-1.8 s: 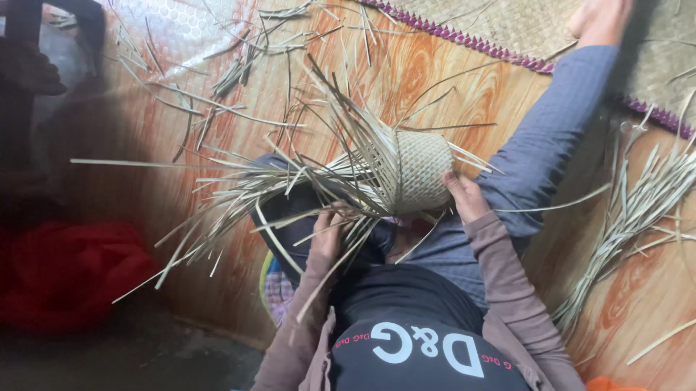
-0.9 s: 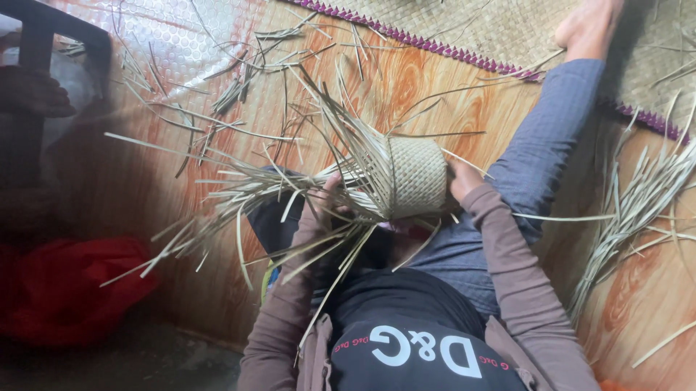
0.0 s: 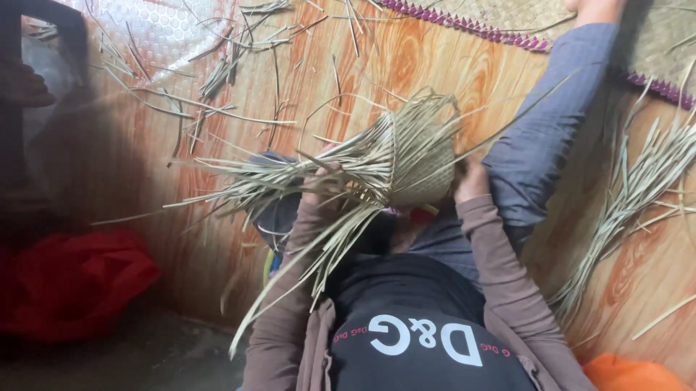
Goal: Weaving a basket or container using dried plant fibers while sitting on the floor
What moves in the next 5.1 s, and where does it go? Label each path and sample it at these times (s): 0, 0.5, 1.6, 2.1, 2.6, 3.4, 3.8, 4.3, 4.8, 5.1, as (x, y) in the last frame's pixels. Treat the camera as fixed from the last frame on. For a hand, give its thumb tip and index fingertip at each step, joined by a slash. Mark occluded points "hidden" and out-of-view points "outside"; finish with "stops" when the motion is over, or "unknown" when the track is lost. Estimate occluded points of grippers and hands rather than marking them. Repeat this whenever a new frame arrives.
left hand: (339, 162)/(337, 157) (342, 175)/(336, 161) (378, 216)/(347, 188) (384, 179)/(392, 178) (399, 183)/(394, 175) (400, 182)/(393, 171) (397, 185)/(389, 172) stops
right hand: (449, 160)/(445, 151) (447, 163)/(442, 155) (413, 190)/(429, 139) (408, 184)/(431, 187) (389, 204)/(391, 203) (393, 195)/(393, 193) (405, 173)/(405, 170) (395, 184)/(395, 178) (400, 198)/(398, 198) (409, 185)/(410, 182)

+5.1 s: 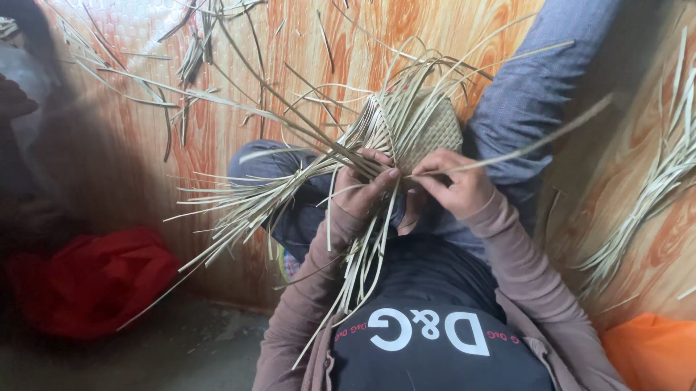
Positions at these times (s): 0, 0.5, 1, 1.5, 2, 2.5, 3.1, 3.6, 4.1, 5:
right hand: (412, 174)/(412, 171) (389, 158)/(390, 163) (395, 162)/(396, 161) (403, 154)/(407, 153) (409, 135)/(413, 132) (422, 151)/(441, 99) (443, 166)/(436, 37) (404, 162)/(441, 119) (412, 140)/(415, 98) (397, 169)/(408, 165)

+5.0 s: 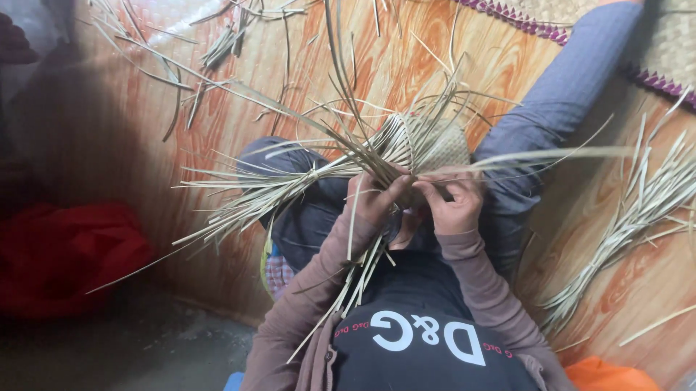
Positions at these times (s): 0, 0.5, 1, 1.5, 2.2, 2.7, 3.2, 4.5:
left hand: (409, 178)/(407, 168) (410, 177)/(406, 167) (412, 180)/(406, 166) (419, 181)/(413, 171) (412, 182)/(410, 170) (409, 172)/(404, 165) (417, 171)/(415, 162) (423, 166)/(412, 159)
right hand: (412, 182)/(422, 180) (404, 197)/(403, 202) (421, 166)/(424, 165) (421, 162)/(429, 162) (417, 178)/(417, 178) (445, 151)/(447, 154) (419, 183)/(419, 185) (420, 161)/(425, 161)

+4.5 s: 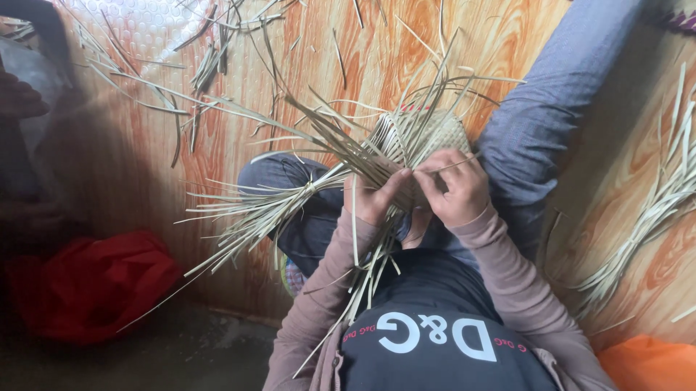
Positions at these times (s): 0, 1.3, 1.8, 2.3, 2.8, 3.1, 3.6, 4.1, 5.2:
left hand: (417, 173)/(406, 165) (414, 172)/(405, 157) (412, 169)/(402, 159) (411, 164)/(402, 156) (413, 161)/(401, 150) (412, 164)/(401, 146) (411, 164)/(401, 154) (407, 157)/(399, 154) (409, 158)/(402, 145)
right hand: (413, 169)/(418, 168) (416, 153)/(419, 150) (420, 160)/(425, 156) (435, 144)/(444, 148) (403, 178)/(407, 181) (415, 152)/(422, 149) (408, 145)/(418, 141) (419, 144)/(427, 144) (407, 160)/(411, 163)

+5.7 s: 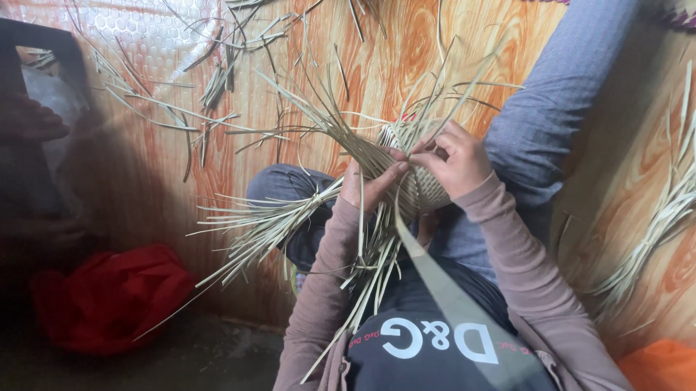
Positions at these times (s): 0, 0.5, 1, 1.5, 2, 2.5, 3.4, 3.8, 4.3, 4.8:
left hand: (413, 165)/(405, 152) (412, 166)/(401, 158) (407, 157)/(399, 152) (415, 156)/(405, 148) (412, 162)/(404, 150) (419, 155)/(404, 146) (410, 143)/(402, 138) (411, 147)/(404, 135) (417, 149)/(406, 139) (412, 144)/(401, 141)
right hand: (402, 155)/(427, 154) (411, 156)/(417, 153) (425, 136)/(439, 141) (402, 164)/(407, 166) (399, 148)/(406, 138) (399, 169)/(412, 153) (408, 154)/(425, 159) (406, 141)/(409, 135) (399, 133)/(408, 124) (406, 143)/(413, 139)

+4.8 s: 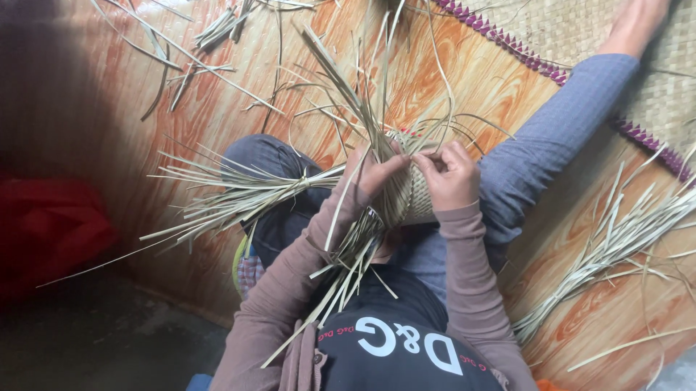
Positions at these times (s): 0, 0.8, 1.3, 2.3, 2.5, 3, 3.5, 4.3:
left hand: (417, 157)/(405, 151) (417, 150)/(402, 146) (414, 155)/(408, 143) (417, 148)/(408, 139) (424, 152)/(413, 145) (413, 145)/(407, 140) (418, 142)/(410, 139) (432, 142)/(414, 146)
right hand: (412, 154)/(419, 153) (411, 156)/(419, 161) (404, 140)/(412, 134) (426, 136)/(433, 150) (411, 144)/(425, 151) (411, 143)/(427, 148) (412, 143)/(408, 143) (409, 145)/(419, 149)

